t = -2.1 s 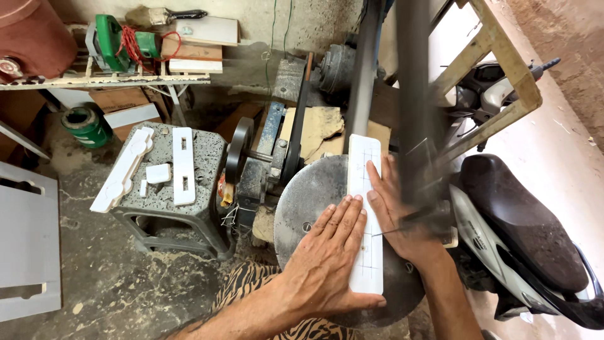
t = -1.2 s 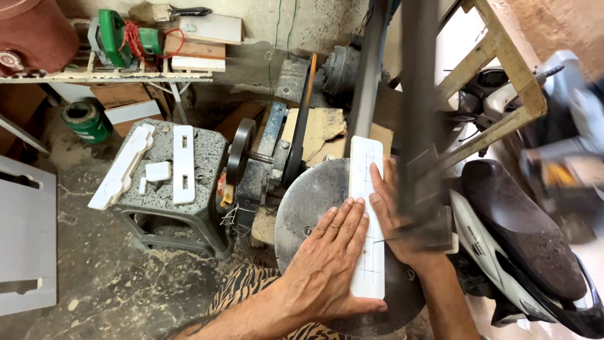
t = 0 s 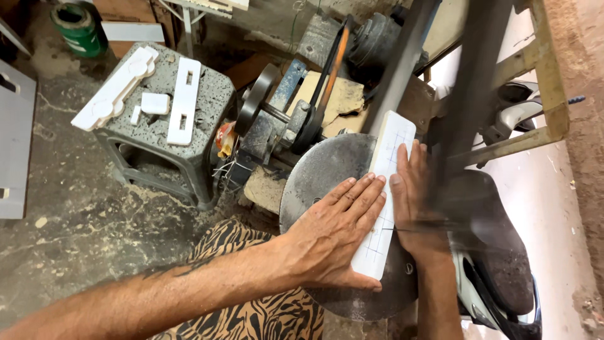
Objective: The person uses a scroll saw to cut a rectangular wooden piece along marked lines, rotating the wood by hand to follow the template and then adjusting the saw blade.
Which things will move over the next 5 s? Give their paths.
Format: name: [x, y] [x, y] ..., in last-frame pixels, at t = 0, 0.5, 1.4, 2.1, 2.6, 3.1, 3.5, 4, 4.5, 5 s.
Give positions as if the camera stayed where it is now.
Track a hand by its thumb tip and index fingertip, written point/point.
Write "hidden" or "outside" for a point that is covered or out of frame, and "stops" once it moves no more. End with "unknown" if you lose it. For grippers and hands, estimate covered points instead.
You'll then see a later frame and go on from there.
left hand: [381, 290]/[376, 191] [381, 288]/[376, 188] [382, 284]/[378, 186] [382, 281]/[378, 183] [383, 279]/[378, 184] [383, 275]/[380, 182] [382, 275]/[379, 184] [380, 286]/[376, 186] [365, 272]/[387, 191] [397, 213]/[403, 206]
right hand: [396, 178]/[405, 147] [396, 175]/[406, 146] [399, 171]/[408, 142] [399, 170]/[407, 142] [399, 170]/[407, 140] [399, 170]/[409, 142] [400, 171]/[413, 143] [393, 261]/[402, 239] [380, 258]/[389, 240] [387, 256]/[394, 241]

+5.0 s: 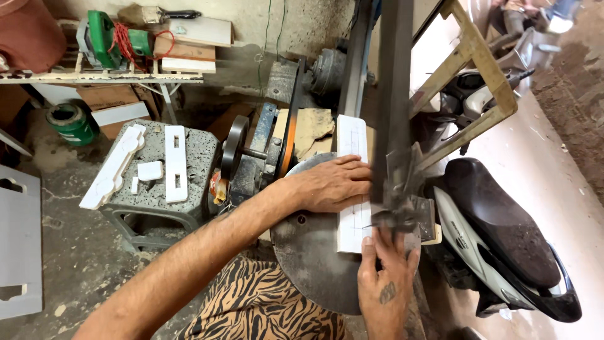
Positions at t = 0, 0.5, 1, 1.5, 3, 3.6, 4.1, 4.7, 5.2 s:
white rectangular board with marked lines: [354, 185] [348, 185] [345, 187] [333, 191] [299, 216] [295, 218] stops
left hand: [365, 202]/[371, 196] [361, 201]/[367, 194] [360, 203]/[362, 193] [353, 204]/[353, 193] [313, 240]/[337, 222] [310, 242]/[336, 219] [313, 243]/[337, 217] stops
right hand: [367, 242]/[374, 229] [366, 240]/[372, 227] [371, 240]/[374, 225] [373, 240]/[374, 226] [371, 225]/[367, 206] [372, 221]/[368, 201] stops

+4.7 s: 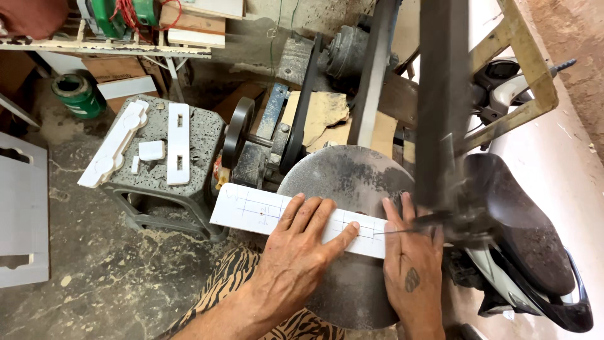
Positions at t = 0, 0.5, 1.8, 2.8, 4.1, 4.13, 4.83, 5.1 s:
white rectangular board with marked lines: [304, 222] [307, 221] [255, 199] [309, 206] [334, 202] stops
small white rectangular offcut: hidden hidden hidden hidden hidden hidden [155, 221] [139, 181]
left hand: [323, 247]/[353, 225] [323, 250]/[351, 223] [303, 229]/[302, 201] [340, 254]/[358, 228] [344, 278]/[336, 239] [347, 273]/[337, 237] [152, 226]/[152, 220] [141, 187]/[134, 186]
right hand: [392, 227]/[387, 202] [389, 228]/[385, 203] [442, 230]/[427, 228] [370, 263]/[396, 217] [393, 250]/[404, 220] [394, 249]/[405, 220] unknown

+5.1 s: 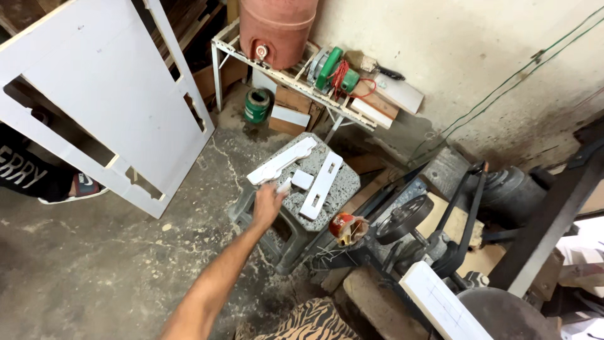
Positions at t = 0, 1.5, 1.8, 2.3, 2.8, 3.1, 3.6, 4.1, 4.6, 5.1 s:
white rectangular board with marked lines: [448, 310] outside outside outside outside outside outside outside outside outside
small white rectangular offcut: [283, 187] [288, 174] stops
left hand: [285, 193]/[280, 189] outside outside outside/[533, 339] outside/[516, 311] [475, 328]/[489, 295] outside/[518, 313] outside/[526, 313] outside/[485, 305] outside
right hand: [477, 329]/[498, 308] outside outside outside outside outside outside/[586, 291] outside outside outside

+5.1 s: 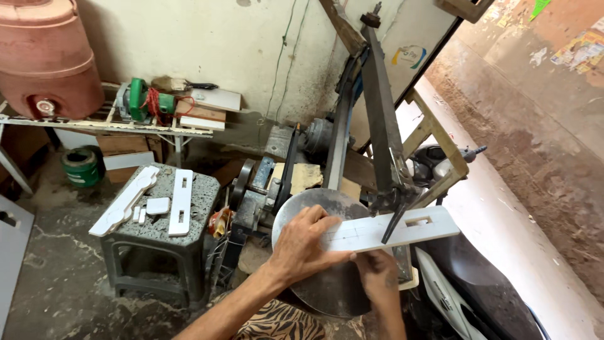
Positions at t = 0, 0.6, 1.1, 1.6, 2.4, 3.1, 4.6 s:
white rectangular board with marked lines: [382, 231] [378, 226] [382, 222] [380, 227] [363, 241] [353, 245] [343, 248]
thin scroll saw blade: hidden hidden [356, 250] [356, 249] [345, 238] [346, 239] hidden
left hand: [349, 257]/[336, 221] [350, 252]/[338, 216] [348, 253]/[338, 214] [345, 251]/[337, 213] [348, 256]/[341, 227] [348, 245]/[345, 213] [344, 255]/[348, 231]
right hand: [353, 252]/[349, 247] [345, 245]/[341, 240] [345, 246]/[342, 244] [343, 248]/[338, 243] [370, 241]/[381, 230] [354, 167]/[403, 145] [371, 180]/[398, 149]

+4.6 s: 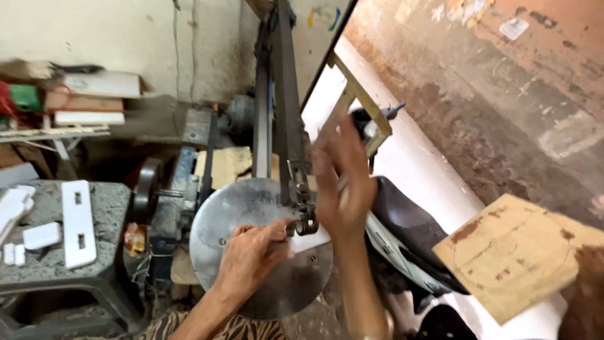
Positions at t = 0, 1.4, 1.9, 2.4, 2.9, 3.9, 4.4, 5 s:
white rectangular board with marked lines: [283, 243] [287, 255] [288, 253] [293, 265] [297, 262] [295, 263] [292, 264] [285, 265]
left hand: [288, 247]/[287, 221] [290, 203]/[288, 199] [293, 203]/[288, 198] [295, 204]/[288, 200] [294, 201]/[285, 200] stops
right hand: [293, 171]/[317, 127] [367, 225]/[372, 225] [370, 234]/[363, 241] [275, 309]/[305, 262] [285, 305]/[303, 270] [285, 307]/[302, 276] [279, 311]/[297, 277] [269, 311]/[291, 279]

